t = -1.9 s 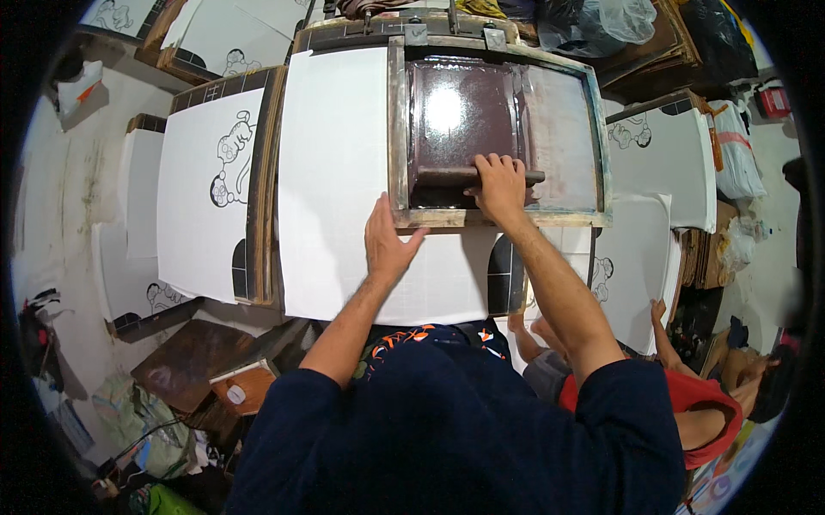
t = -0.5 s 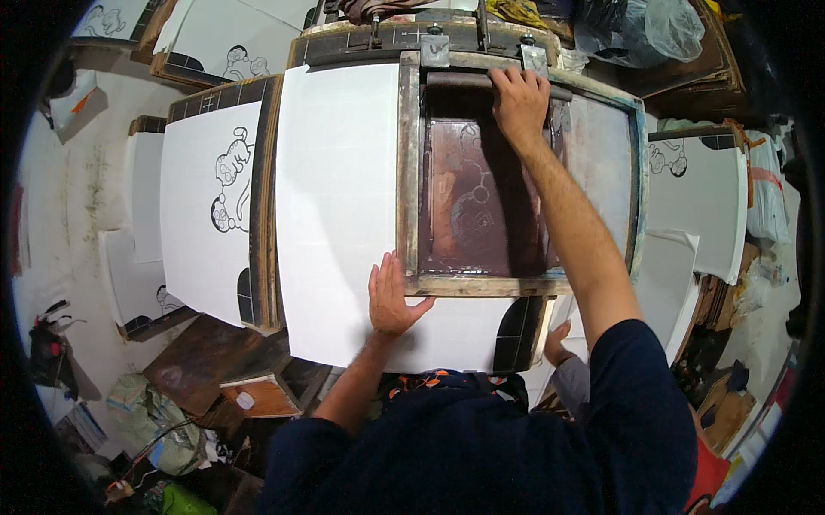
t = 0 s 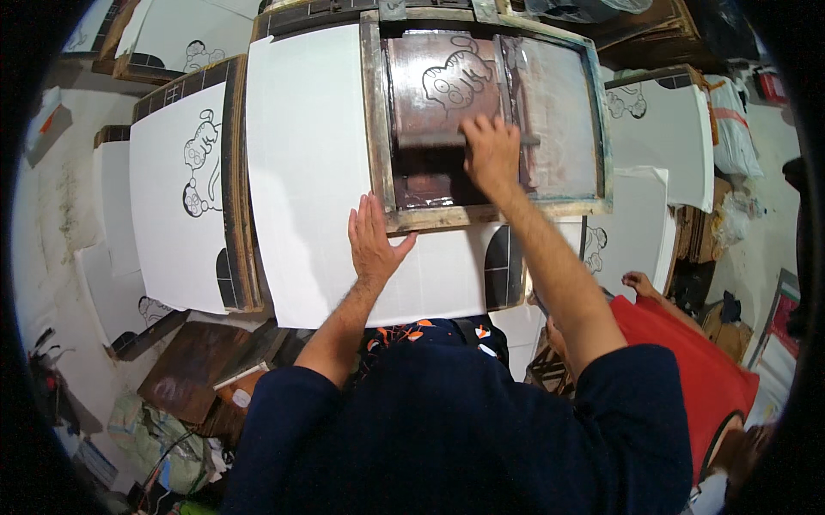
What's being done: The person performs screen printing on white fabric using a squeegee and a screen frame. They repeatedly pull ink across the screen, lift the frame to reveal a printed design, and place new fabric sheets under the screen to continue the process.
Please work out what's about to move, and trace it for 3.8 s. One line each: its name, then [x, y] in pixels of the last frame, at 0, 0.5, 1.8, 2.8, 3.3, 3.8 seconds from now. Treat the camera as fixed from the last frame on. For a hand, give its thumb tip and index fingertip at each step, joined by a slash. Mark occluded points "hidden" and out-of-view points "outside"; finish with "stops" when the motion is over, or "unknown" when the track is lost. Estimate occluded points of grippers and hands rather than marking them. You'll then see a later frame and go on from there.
dark ink-stained squeegee: [464, 145] [468, 200] [453, 34] outside hidden hidden
hinged wooden printing screen frame: [487, 118] [487, 118] [485, 113] [548, 37] outside outside
left hand: [411, 234]/[374, 197] [407, 232]/[375, 192] [402, 239]/[365, 197] [370, 164]/[311, 112] [257, 279]/[241, 266] [248, 251]/[249, 216]
right hand: [470, 152]/[464, 129] [470, 214]/[467, 193] [456, 47]/[452, 22] [640, 50]/[654, 25] unknown

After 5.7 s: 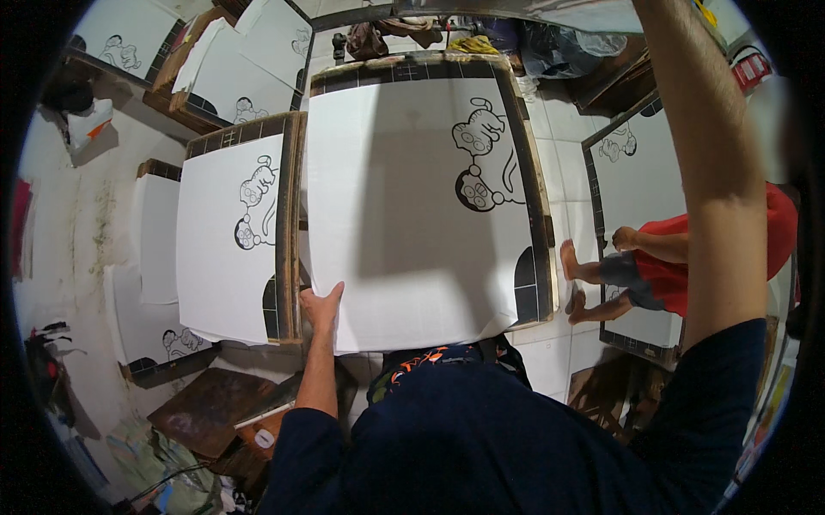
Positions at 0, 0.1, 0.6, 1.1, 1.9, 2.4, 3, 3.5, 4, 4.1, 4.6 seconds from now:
dark ink-stained squeegee: hidden hidden [516, 188] [494, 197] [469, 97] [469, 97] [494, 229] [496, 215] [489, 183] [479, 135] [491, 182]
hinged wooden printing screen frame: hidden [525, 9] [522, 143] [503, 161] stops
left hand: [338, 286]/[310, 288] [336, 279]/[304, 284] [403, 212]/[439, 210] [452, 262]/[415, 229] [447, 273]/[415, 238] [448, 271]/[415, 238] [446, 265]/[415, 230] [449, 257]/[409, 224] [447, 263]/[410, 228] stops

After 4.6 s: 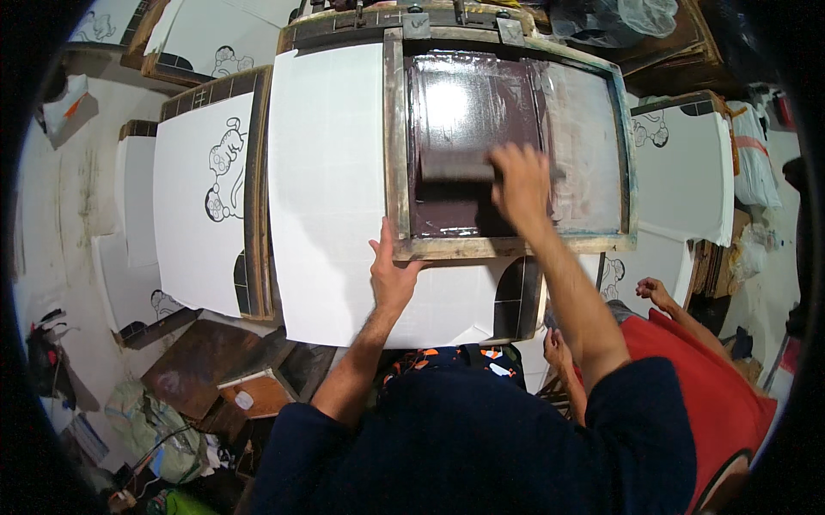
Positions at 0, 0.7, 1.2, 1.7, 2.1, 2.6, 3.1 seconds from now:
dark ink-stained squeegee: [487, 171] outside hidden hidden hidden hidden hidden
hinged wooden printing screen frame: [511, 144] [571, 44] outside outside outside outside outside
board with white cartoon-printed fabric: [209, 197] [209, 197] [209, 197] [214, 207] [208, 200] [361, 227] [395, 199]
left hand: [419, 259]/[382, 217] [427, 182]/[322, 108] [278, 280]/[260, 266] [269, 275]/[267, 252] [290, 215]/[299, 179] [362, 284]/[344, 263] [302, 281]/[286, 272]
right hand: [497, 180]/[492, 156] [685, 70]/[703, 50] unknown

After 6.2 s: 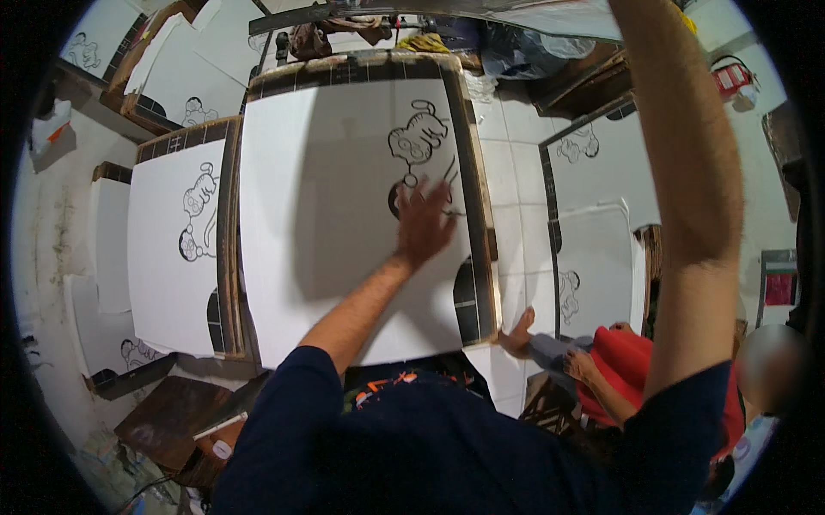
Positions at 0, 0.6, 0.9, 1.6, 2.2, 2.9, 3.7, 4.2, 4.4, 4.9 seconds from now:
dark ink-stained squeegee: hidden [439, 220] [435, 178] [407, 123] [423, 190] [433, 139] [431, 207] [427, 177] [414, 105] [414, 108]
hinged wooden printing screen frame: [528, 13] [455, 162] [446, 172] stops
left hand: [455, 215]/[449, 187] [352, 245]/[377, 245] [388, 282]/[343, 250] [386, 285]/[343, 250] [379, 287]/[340, 251] [374, 291]/[337, 255] [382, 276]/[345, 243] [385, 284]/[348, 249] [385, 288]/[346, 252] [387, 291]/[345, 255]

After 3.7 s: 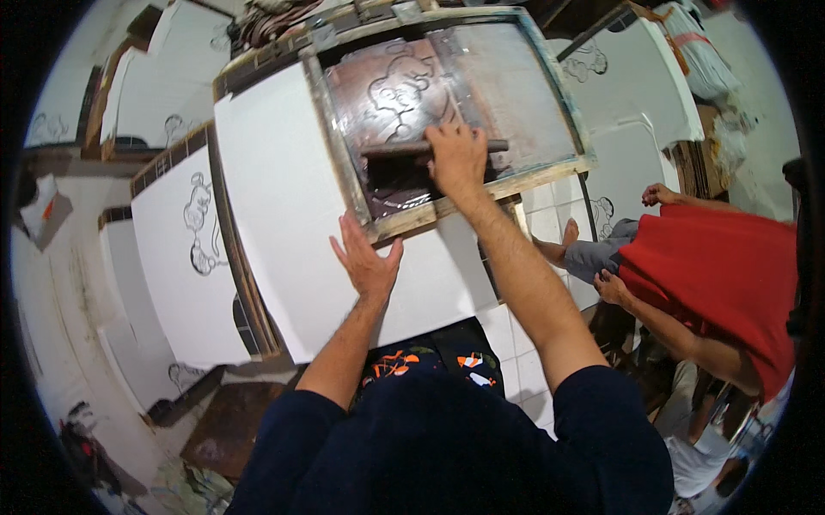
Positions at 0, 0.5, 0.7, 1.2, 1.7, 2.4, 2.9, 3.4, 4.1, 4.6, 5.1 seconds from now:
dark ink-stained squeegee: [432, 154] [420, 123] [387, 51] [388, 54] [427, 153] [439, 162] [399, 67] [439, 155] outside hidden hidden
hinged wooden printing screen frame: [445, 113] [445, 113] [445, 113] [445, 113] [445, 113] [446, 113] [441, 113] [442, 113] outside outside outside
board with white cartoon-printed fabric: [193, 255] [193, 255] [193, 255] [193, 255] [193, 255] [193, 255] [193, 255] [193, 255] [193, 255] [202, 269] [249, 247]
left hand: [397, 240]/[348, 215] [402, 248]/[352, 220] [403, 252]/[352, 224] [406, 255]/[351, 228] [405, 246]/[353, 220] [399, 239]/[345, 212] [399, 243]/[346, 220] [396, 246]/[346, 219] [245, 244]/[232, 239] [262, 317]/[250, 287] [376, 263]/[370, 225]
right hand: [433, 153]/[428, 136] [426, 125]/[412, 110] [394, 60]/[383, 44] [396, 63]/[384, 44] [437, 159]/[423, 137] [450, 173]/[435, 147] [407, 74]/[391, 54] [454, 162]/[439, 137] outside unknown

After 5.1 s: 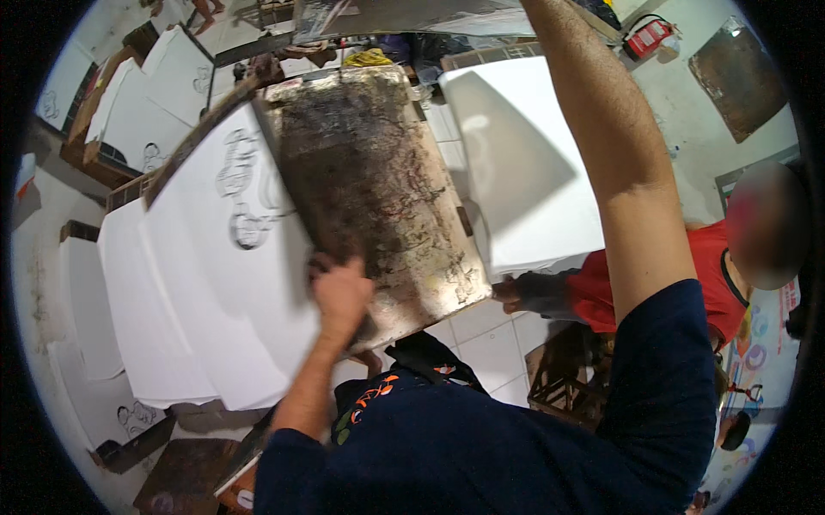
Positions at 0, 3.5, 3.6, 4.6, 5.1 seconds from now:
dark ink-stained squeegee: hidden hidden hidden [373, 134] [366, 114]
hinged wooden printing screen frame: [432, 13] [416, 13] [408, 19] [403, 170] [403, 170]
board with white cartoon-printed fabric: [232, 251] [332, 211] stops
left hand: [352, 281]/[348, 244] [363, 130]/[337, 104] [365, 131]/[338, 103] [370, 288]/[322, 262] [367, 293]/[324, 266]
right hand: outside outside outside [380, 139]/[370, 127] [371, 123]/[364, 107]

